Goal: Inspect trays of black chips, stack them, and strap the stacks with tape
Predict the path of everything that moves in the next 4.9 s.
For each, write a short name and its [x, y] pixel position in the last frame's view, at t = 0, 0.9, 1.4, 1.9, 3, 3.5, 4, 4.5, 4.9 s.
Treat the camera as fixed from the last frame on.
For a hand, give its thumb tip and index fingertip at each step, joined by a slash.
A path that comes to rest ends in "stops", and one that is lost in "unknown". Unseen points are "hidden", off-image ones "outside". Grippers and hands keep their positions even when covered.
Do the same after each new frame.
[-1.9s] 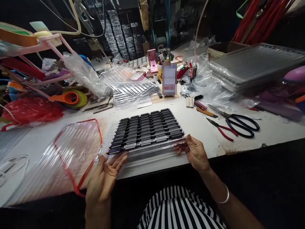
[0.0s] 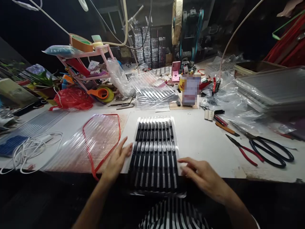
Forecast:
clear tray of black chips: [154, 156] [159, 148] [156, 149] [159, 149] [161, 149] [161, 146] stops
clear ribbed plastic tray cover: [83, 143] [83, 143] [83, 143] [83, 143] [83, 143] [86, 145] [80, 145] [58, 154] [122, 133]
left hand: [131, 145]/[128, 137] [120, 145]/[121, 138] [121, 145]/[122, 139] [128, 140]/[126, 134] [122, 137]/[126, 131] [64, 164]/[64, 160] [58, 175]/[49, 176] [129, 161]/[127, 160] [115, 147]/[113, 141]
right hand: [182, 167]/[177, 163] [195, 149]/[194, 137] [186, 128]/[186, 121] [197, 147]/[195, 136] [197, 147]/[192, 138] [198, 154]/[193, 143] unknown

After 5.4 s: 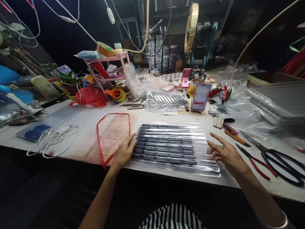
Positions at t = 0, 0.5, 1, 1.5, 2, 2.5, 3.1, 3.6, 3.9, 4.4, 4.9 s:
clear tray of black chips: [168, 148] [168, 148] [168, 148] [176, 170] [177, 146] [166, 147] stops
clear ribbed plastic tray cover: [172, 148] [171, 146] [171, 146] [178, 170] [176, 146] [168, 146] [169, 147] [175, 144] [218, 95] [204, 109] [190, 97]
left hand: [136, 140]/[136, 133] [147, 137]/[145, 130] [166, 140]/[164, 127] [130, 170]/[141, 158] [126, 146]/[130, 143] [139, 135]/[136, 139] [135, 144]/[137, 137] [128, 141]/[132, 137] [131, 143]/[134, 139] [142, 119]/[148, 116] [144, 116]/[146, 115]
right hand: [206, 141]/[209, 134] [197, 140]/[195, 132] [176, 142]/[175, 130] [222, 175]/[207, 159] unknown

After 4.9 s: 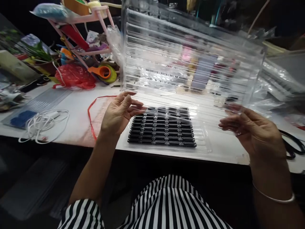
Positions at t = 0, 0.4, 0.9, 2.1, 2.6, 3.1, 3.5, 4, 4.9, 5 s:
clear tray of black chips: [164, 128] [164, 128] [164, 128] [159, 131] [164, 147] [152, 124] [155, 127] [150, 122] stops
clear ribbed plastic tray cover: [191, 67] [185, 87] [166, 126] [159, 130] [167, 147] [155, 125] [156, 127] [154, 122] stops
black pen: [230, 107] [230, 107] [230, 107] [230, 107] [230, 107] [230, 107] [230, 107] [230, 107] [245, 98] [247, 97]
left hand: [132, 95]/[136, 95] [127, 114]/[128, 104] [124, 133]/[126, 134] [133, 131]/[134, 119] unknown
right hand: [239, 114]/[231, 107] [228, 122]/[226, 111] [206, 137]/[203, 127] [188, 127]/[186, 117] [220, 160]/[208, 142] [201, 102]/[200, 108] [182, 112]/[187, 111] [164, 127]/[164, 113] [226, 101]/[228, 100] [228, 101]/[227, 100]

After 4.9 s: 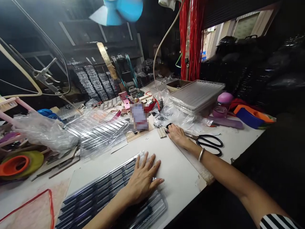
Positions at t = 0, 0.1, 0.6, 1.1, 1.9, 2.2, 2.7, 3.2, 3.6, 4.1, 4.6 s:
black pen: [175, 125] [176, 124] [177, 119] [173, 122] [151, 160] [152, 147] [158, 143] [160, 154] [161, 150] [173, 131] [174, 125]
beige label strip: [162, 132] [162, 132] [168, 133] [169, 132] [152, 164] [151, 155] [148, 153] [147, 150] [147, 151] [150, 150] [150, 149]
left hand: [161, 180]/[161, 161] [162, 174]/[163, 160] [156, 168]/[160, 163] [155, 167]/[159, 164] [151, 160]/[150, 157] [147, 154]/[145, 156] [144, 153]/[143, 147] [141, 157]/[143, 156] [141, 153]/[142, 153] [144, 156]/[145, 146] [146, 158]/[148, 153]
right hand: [167, 133]/[168, 130] [169, 132]/[168, 130] [172, 127]/[171, 126] [172, 125]/[172, 127] [155, 162]/[155, 162] [154, 154]/[158, 157] [155, 150]/[157, 154] [158, 151]/[152, 153] [160, 148]/[152, 148] [173, 134]/[174, 131] [178, 130]/[178, 128]

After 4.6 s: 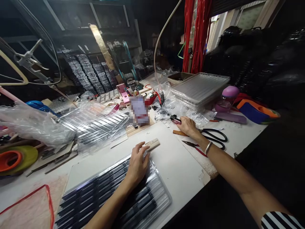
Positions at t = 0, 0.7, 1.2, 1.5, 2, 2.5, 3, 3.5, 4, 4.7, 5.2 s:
black pen: [176, 119] [169, 127] [177, 118] [171, 124] [179, 114] [168, 130] [176, 115] [177, 115] [176, 115] [170, 129] [165, 145]
small white label: hidden hidden hidden hidden hidden hidden hidden hidden [175, 132] [165, 136] [158, 155]
left hand: [148, 152]/[151, 147] [154, 156]/[156, 156] [154, 156]/[156, 156] [154, 156]/[156, 155] [154, 156]/[156, 156] [154, 156]/[156, 156] [162, 149]/[163, 150] [178, 132]/[177, 133] [178, 132]/[175, 129] [168, 136]/[162, 136] [159, 158]/[160, 158]
right hand: [180, 124]/[180, 122] [174, 131]/[173, 130] [180, 124]/[181, 124] [179, 126]/[179, 126] [184, 118]/[183, 119] [176, 126]/[173, 127] [182, 119]/[182, 118] [182, 117]/[183, 117] [182, 119]/[182, 118] [165, 134]/[170, 139] [170, 150]/[172, 152]

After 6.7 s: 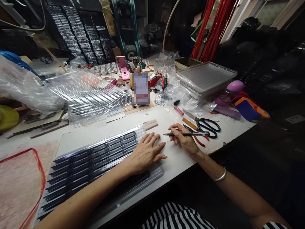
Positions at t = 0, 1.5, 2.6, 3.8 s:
right hand: [174, 128]/[170, 130] [164, 139]/[167, 142] stops

